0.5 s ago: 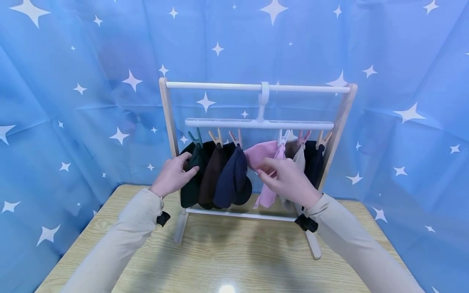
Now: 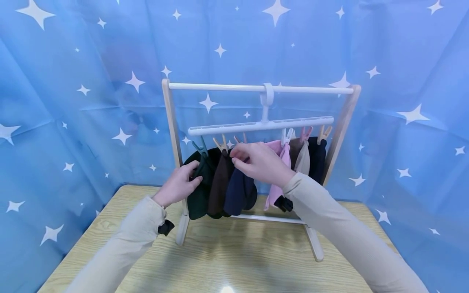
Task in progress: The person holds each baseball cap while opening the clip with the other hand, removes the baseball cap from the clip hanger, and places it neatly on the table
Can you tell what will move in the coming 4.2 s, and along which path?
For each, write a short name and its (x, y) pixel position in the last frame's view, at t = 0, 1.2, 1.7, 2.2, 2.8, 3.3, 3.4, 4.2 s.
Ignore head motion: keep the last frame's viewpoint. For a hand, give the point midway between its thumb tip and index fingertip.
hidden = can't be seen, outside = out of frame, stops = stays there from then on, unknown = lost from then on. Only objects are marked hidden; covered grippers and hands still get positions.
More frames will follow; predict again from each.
dark green baseball cap: (199, 184) (211, 206) (205, 210) (202, 212) (204, 217) (198, 240) (194, 242) (190, 245)
left hand: (209, 176) (219, 193) (211, 197) (208, 198) (208, 203) (201, 223) stops
right hand: (237, 159) (211, 161) (213, 158) (211, 161) (210, 159) (213, 163) (213, 162) (213, 156)

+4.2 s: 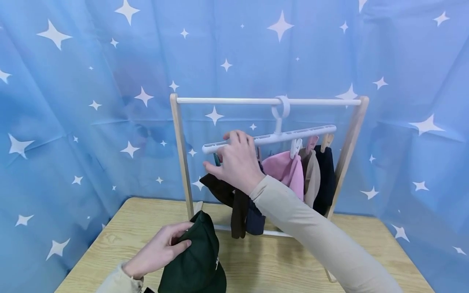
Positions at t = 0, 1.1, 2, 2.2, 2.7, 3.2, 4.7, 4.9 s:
dark green baseball cap: (196, 259) (191, 255) (184, 262) (184, 262) (189, 263) stops
brown baseball cap: (237, 208) (237, 208) (237, 208) (237, 208) (237, 208) (237, 208) (223, 190) (222, 189)
left hand: (204, 236) (194, 240) (167, 241) (165, 240) (166, 230) (180, 216) (235, 187) (234, 188)
right hand: (220, 167) (238, 141) (238, 140) stops

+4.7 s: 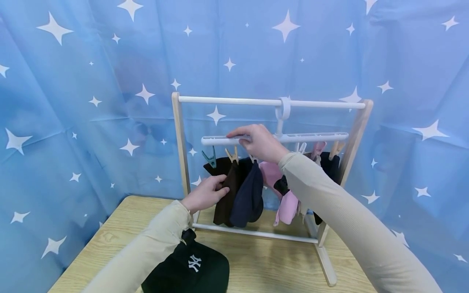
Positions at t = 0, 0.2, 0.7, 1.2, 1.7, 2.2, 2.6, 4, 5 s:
brown baseball cap: (226, 193) (226, 192) (227, 195) (231, 204) (228, 206) (227, 208) (227, 209) (216, 224) (214, 237)
left hand: (236, 188) (235, 189) (238, 189) (241, 197) (238, 197) (238, 195) (238, 195) (223, 204) (215, 212)
right hand: (238, 139) (239, 137) (239, 154) (238, 159) (236, 161) (236, 160) (236, 158) (247, 152) (259, 132)

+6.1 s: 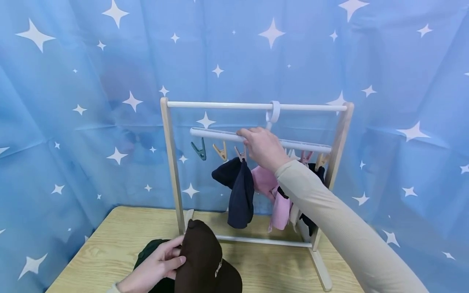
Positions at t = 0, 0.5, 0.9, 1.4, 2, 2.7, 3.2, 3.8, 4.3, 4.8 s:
brown baseball cap: (204, 262) (192, 266) (194, 270) (208, 262) stops
navy baseball cap: (239, 191) (239, 191) (239, 191) (239, 191) (239, 191) (244, 197) (242, 197) (245, 201) (237, 201) (243, 222)
left hand: (197, 245) (174, 256) (170, 254) (176, 228) (225, 204) (248, 193) (250, 199) (251, 204) (247, 204) (240, 213)
right hand: (245, 138) (242, 140) (241, 140) (239, 142) (239, 142) (239, 140) (252, 144) (242, 154) stops

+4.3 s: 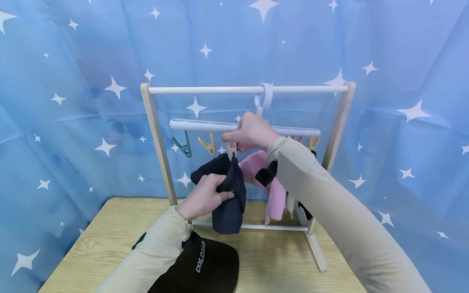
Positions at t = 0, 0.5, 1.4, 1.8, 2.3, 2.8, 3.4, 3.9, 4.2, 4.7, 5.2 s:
navy baseball cap: (229, 196) (236, 218) (221, 239) (216, 251) (213, 259) (212, 259) (209, 261) (213, 264) stops
left hand: (242, 195) (234, 205) (222, 231) (217, 242) (203, 245) (192, 249) (183, 246) (194, 233) (202, 232) (218, 220) (227, 213)
right hand: (236, 144) (237, 142) (241, 145) (235, 146) (231, 135) (236, 126) (239, 125) (239, 123) (260, 130) (289, 141) (293, 143)

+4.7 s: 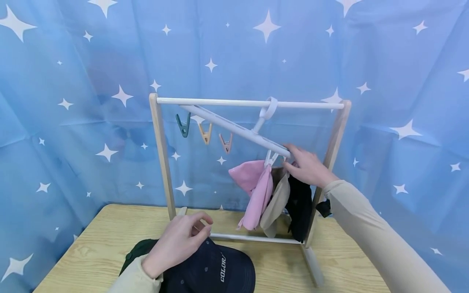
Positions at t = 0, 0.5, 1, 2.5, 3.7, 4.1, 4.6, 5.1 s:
pink baseball cap: (256, 190) (256, 190) (256, 190) (264, 202) (262, 206) (256, 206) (256, 235) (242, 244)
left hand: (218, 227) (227, 220) (247, 207) (276, 183) (272, 186) (269, 187) (267, 199) (251, 218)
right hand: (288, 152) (292, 155) (293, 153) (292, 151) (282, 162) (276, 160) (272, 158) (274, 165)

